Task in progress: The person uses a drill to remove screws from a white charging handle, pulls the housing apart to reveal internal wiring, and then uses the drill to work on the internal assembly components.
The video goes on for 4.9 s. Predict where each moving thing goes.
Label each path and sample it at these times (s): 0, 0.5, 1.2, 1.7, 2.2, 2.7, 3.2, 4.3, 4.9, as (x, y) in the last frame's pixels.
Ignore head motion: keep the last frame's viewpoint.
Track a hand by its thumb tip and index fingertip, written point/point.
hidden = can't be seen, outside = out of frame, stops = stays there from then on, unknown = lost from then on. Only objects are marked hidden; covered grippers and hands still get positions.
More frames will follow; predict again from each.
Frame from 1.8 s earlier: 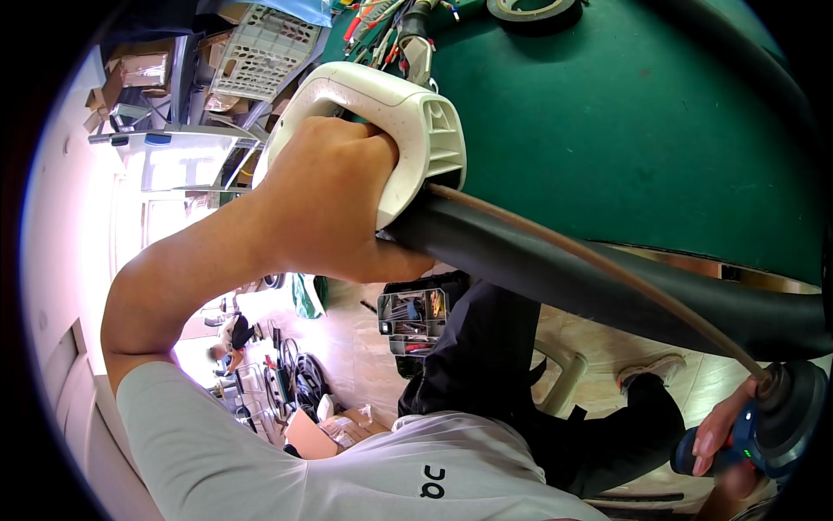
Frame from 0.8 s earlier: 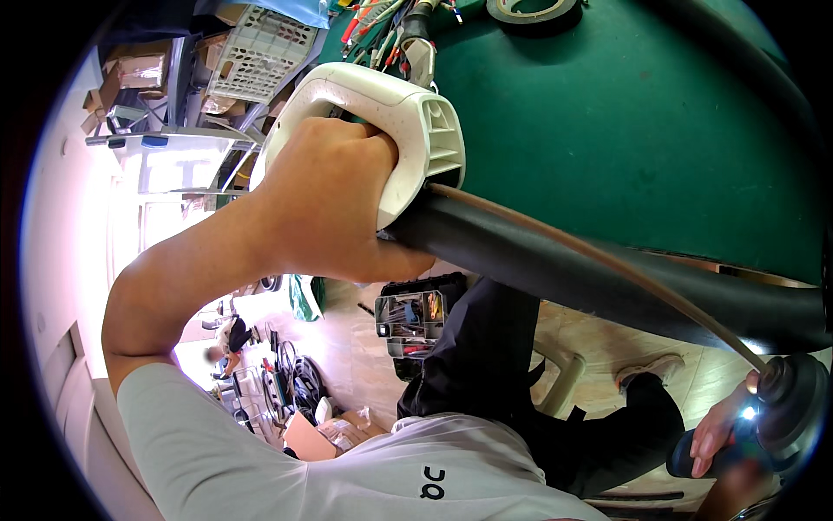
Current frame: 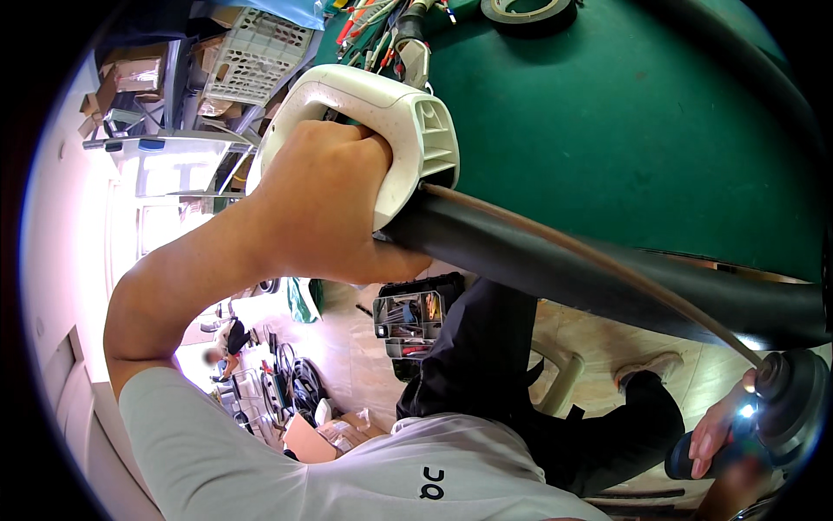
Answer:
white charging handle: (392, 120) (391, 121) (394, 111) (373, 78) (286, 134) (292, 132) (292, 132) (348, 166) (346, 306)
blue cordless drill with long bit: (781, 414) (782, 413) (779, 408) (776, 384) (760, 423) (744, 445) outside (702, 48) (702, 48)
thick black coiled cable: (599, 279) (598, 278) (612, 280) (737, 299) (766, 345) (766, 345) (766, 345) (787, 352) (773, 424)
left hand: (416, 248)/(386, 181) (417, 251)/(385, 182) (418, 248)/(381, 184) (442, 227)/(391, 165) (463, 206)/(393, 137) (478, 111)/(479, 99) outside (347, 93)/(325, 51) (312, 286)/(247, 232)
right hand: (744, 378)/(701, 459) (711, 480)/(752, 368) (763, 425)/(715, 392) (734, 472)/(747, 337) (701, 508)/(739, 387) outside/(732, 405) outside/(709, 516) (401, 149)/(442, 22) (470, 365)/(515, 275)

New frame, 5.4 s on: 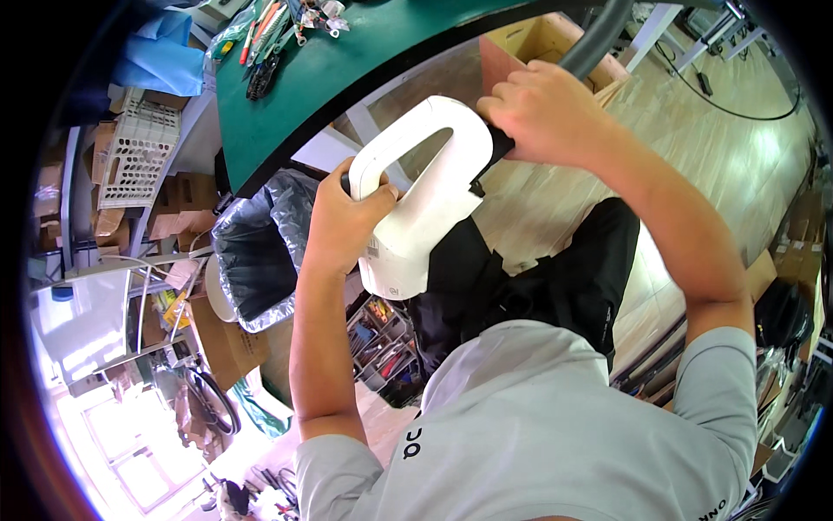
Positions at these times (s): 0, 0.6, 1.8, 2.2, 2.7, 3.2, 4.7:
white charging handle: (423, 208) (420, 244) hidden hidden hidden hidden hidden
thick black coiled cable: (592, 46) outside outside hidden hidden hidden hidden
left hand: (393, 188)/(383, 177) (275, 271)/(353, 178) unknown
right hand: (508, 142)/(502, 115) (552, 105)/(528, 53) (629, 9)/outside unknown

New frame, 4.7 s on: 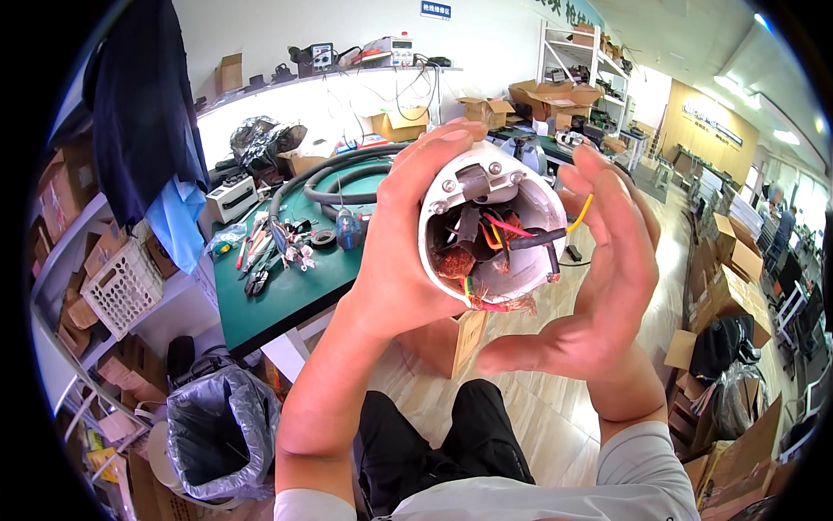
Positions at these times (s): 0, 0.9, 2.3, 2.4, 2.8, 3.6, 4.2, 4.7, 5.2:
white charging handle: (492, 224) (543, 229) (636, 232) (637, 228) (603, 134) (474, 72) (464, 82) (625, 161) (588, 245)
blue cordless drill with long bit: (349, 229) (349, 229) (349, 229) (349, 229) (349, 229) (373, 237) (388, 241) (663, 491) outside
thick black coiled cable: (338, 176) (368, 172) (418, 194) (419, 192) (426, 184) (437, 148) (439, 136) (433, 165) (486, 207)
left hand: (524, 283)/(465, 135) (553, 286)/(525, 145) (637, 306)/(609, 233) (626, 307)/(591, 231) (611, 211)/(547, 132) (501, 33)/(431, 25) (492, 40)/(488, 39) (621, 218)/(613, 153) (585, 295)/(605, 238)
right hand: (478, 341)/(597, 165) (501, 314)/(628, 161) (646, 302)/(719, 261) (645, 299)/(716, 258) (630, 198)/(670, 162) (376, 234)/(363, 212) (408, 258)/(412, 222) (619, 495)/(650, 464) outside/(666, 520)

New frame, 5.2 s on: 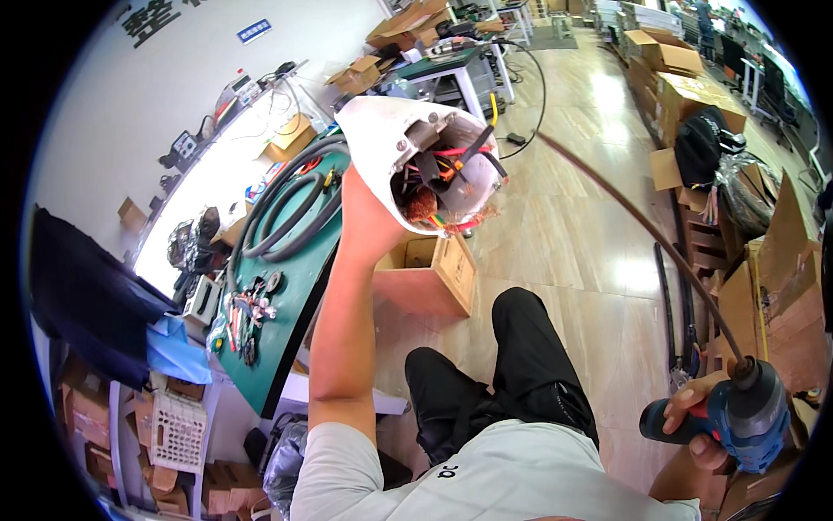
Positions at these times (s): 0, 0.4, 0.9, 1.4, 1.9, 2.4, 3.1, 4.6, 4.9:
white charging handle: (410, 154) (419, 172) (436, 170) (441, 170) (444, 172) (450, 177) (452, 176) (451, 187) (447, 214)
blue cordless drill with long bit: (742, 417) (740, 410) (738, 408) (738, 403) (738, 403) (746, 411) (762, 427) (741, 443) (746, 446)
thick black coiled cable: (289, 202) (297, 207) (307, 199) (312, 197) (313, 199) (316, 199) (319, 201) (314, 206) (319, 211)
left hand: (445, 197)/(420, 136) (439, 198)/(430, 156) (456, 206)/(432, 149) (457, 201)/(438, 148) (460, 198)/(443, 149) (468, 202)/(456, 166) (464, 208)/(442, 156) (467, 210)/(462, 178) (466, 227)/(467, 182)
right hand: (695, 438)/(695, 394) (686, 436)/(682, 394) (682, 428)/(685, 388) (677, 431)/(683, 392) (685, 427)/(685, 389) (692, 439)/(697, 398) (713, 445)/(710, 422) (723, 428)/(714, 403) (710, 446)/(706, 411)

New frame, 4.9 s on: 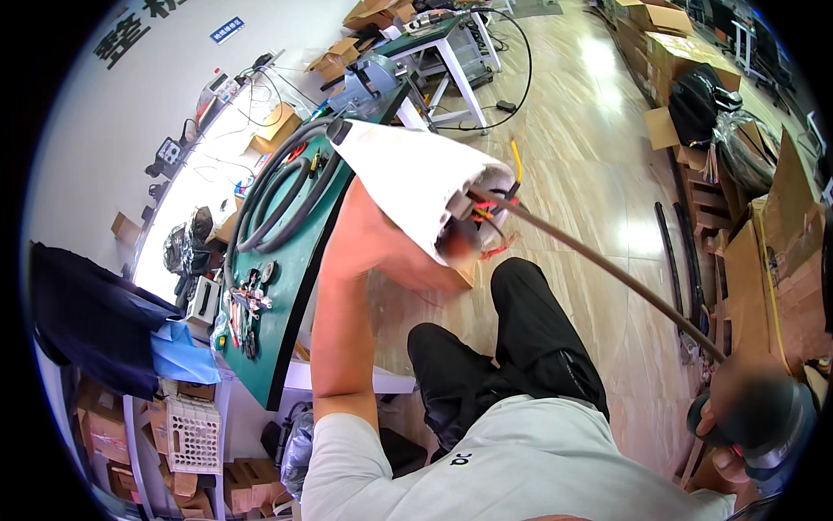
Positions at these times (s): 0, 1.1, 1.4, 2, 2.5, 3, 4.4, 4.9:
white charging handle: (416, 180) (422, 239) (423, 237) (408, 250) (400, 257) (405, 249) (424, 216) (424, 217)
blue cordless drill with long bit: (761, 423) (647, 500) (647, 503) (642, 507) (630, 510) (633, 510) (666, 488) (667, 480)
thick black coiled cable: (284, 193) (291, 240) (292, 237) (285, 245) (281, 246) (277, 241) (270, 245) (268, 246)
left hand: (435, 190)/(436, 144) (363, 179)/(392, 171) (368, 174)/(397, 168) (355, 189)/(387, 186) (351, 195)/(379, 193) (353, 190)/(381, 190) (361, 159)/(382, 163) (360, 157)/(383, 162)
right hand: (723, 422)/(717, 382) (627, 481)/(631, 461) (620, 488)/(633, 465) (631, 479)/(618, 487) (607, 501)/(619, 477) (611, 498)/(630, 473) (622, 472)/(623, 463) (622, 460)/(622, 458)

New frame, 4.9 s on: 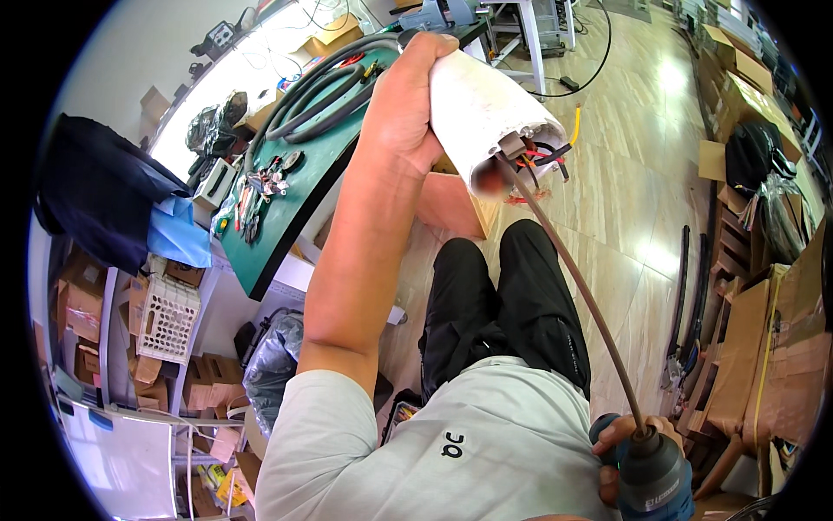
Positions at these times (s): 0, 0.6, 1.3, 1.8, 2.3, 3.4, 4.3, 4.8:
white charging handle: (488, 115) (486, 121) (496, 119) (494, 119) (480, 124) (273, 216) (274, 237) (320, 221)
blue cordless drill with long bit: (651, 477) (654, 476) (646, 491) (647, 491) (656, 480) (432, 101) (310, 123) (310, 123)
thick black coiled cable: (315, 96) (315, 99) (328, 98) (326, 97) (311, 106) (262, 110) (227, 164) (244, 170)
left hand: (444, 38)/(464, 51) (447, 46)/(463, 57) (460, 47)/(484, 59) (458, 45)/(480, 60) (439, 49)/(457, 62) (236, 199)/(259, 180) (250, 217)/(268, 200) (267, 210)/(287, 194)
right hand: (615, 439)/(611, 439) (634, 428)/(606, 437) (623, 469)/(635, 442) (608, 472)/(631, 434) (616, 442)/(618, 450) (446, 104)/(414, 66) (285, 133)/(281, 124) (289, 173)/(308, 165)

